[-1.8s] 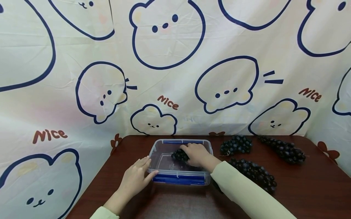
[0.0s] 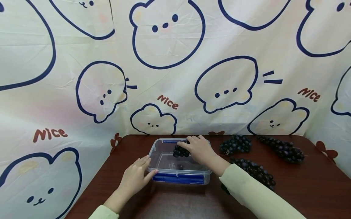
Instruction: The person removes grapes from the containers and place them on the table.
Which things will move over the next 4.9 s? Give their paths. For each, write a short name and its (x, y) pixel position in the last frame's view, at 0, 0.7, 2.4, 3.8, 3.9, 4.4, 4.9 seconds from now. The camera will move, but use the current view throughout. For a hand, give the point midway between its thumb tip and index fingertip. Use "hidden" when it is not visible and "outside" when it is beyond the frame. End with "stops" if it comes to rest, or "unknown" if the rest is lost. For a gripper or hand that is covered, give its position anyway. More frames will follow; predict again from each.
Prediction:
small bunch of dark grapes: (185, 150) (189, 145) (228, 136) (269, 147) (270, 147) (275, 152) (281, 158)
right hand: (180, 145) (185, 141) (225, 134) (269, 147) (271, 148) (276, 154) (281, 159)

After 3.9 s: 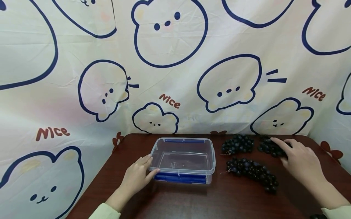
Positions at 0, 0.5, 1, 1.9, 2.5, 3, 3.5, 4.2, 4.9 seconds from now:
small bunch of dark grapes: (274, 147) (279, 152) (285, 158) (288, 169) (289, 171) stops
right hand: (274, 148) (279, 154) (284, 159) (291, 171) (294, 176) (295, 179) (295, 180) (293, 179) (293, 171)

